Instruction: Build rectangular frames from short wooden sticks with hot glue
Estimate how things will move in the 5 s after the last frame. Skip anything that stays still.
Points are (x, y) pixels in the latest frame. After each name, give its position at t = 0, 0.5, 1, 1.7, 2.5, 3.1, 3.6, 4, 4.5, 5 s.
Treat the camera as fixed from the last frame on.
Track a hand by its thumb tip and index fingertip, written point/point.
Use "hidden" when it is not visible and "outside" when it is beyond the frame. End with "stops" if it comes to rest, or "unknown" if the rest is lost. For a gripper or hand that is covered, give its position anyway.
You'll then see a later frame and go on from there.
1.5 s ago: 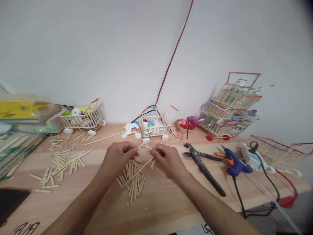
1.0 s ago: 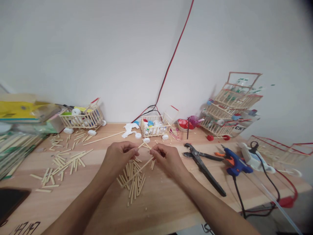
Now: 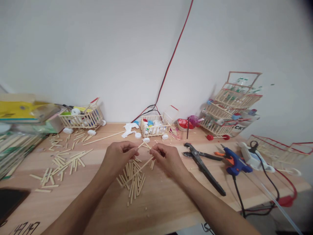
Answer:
rectangular wooden stick frame: (134, 164) (134, 165) (134, 165) (134, 165) (134, 165) (134, 165) (134, 164) (134, 164) (145, 149) (149, 142)
left hand: (139, 149)/(139, 152) (139, 149)/(139, 152) (139, 149)/(139, 153) (139, 149)/(139, 153) (139, 149)/(139, 152) (138, 149)/(139, 152) (139, 148)/(139, 153) (135, 142)/(138, 146) (127, 135)/(130, 137) (131, 140)/(132, 144)
right hand: (151, 151)/(152, 156) (151, 151)/(152, 156) (151, 151)/(152, 156) (151, 151)/(152, 156) (152, 151)/(152, 156) (151, 151)/(152, 157) (152, 151)/(152, 156) (152, 150)/(152, 156) (162, 141)/(162, 147) (166, 137)/(166, 144)

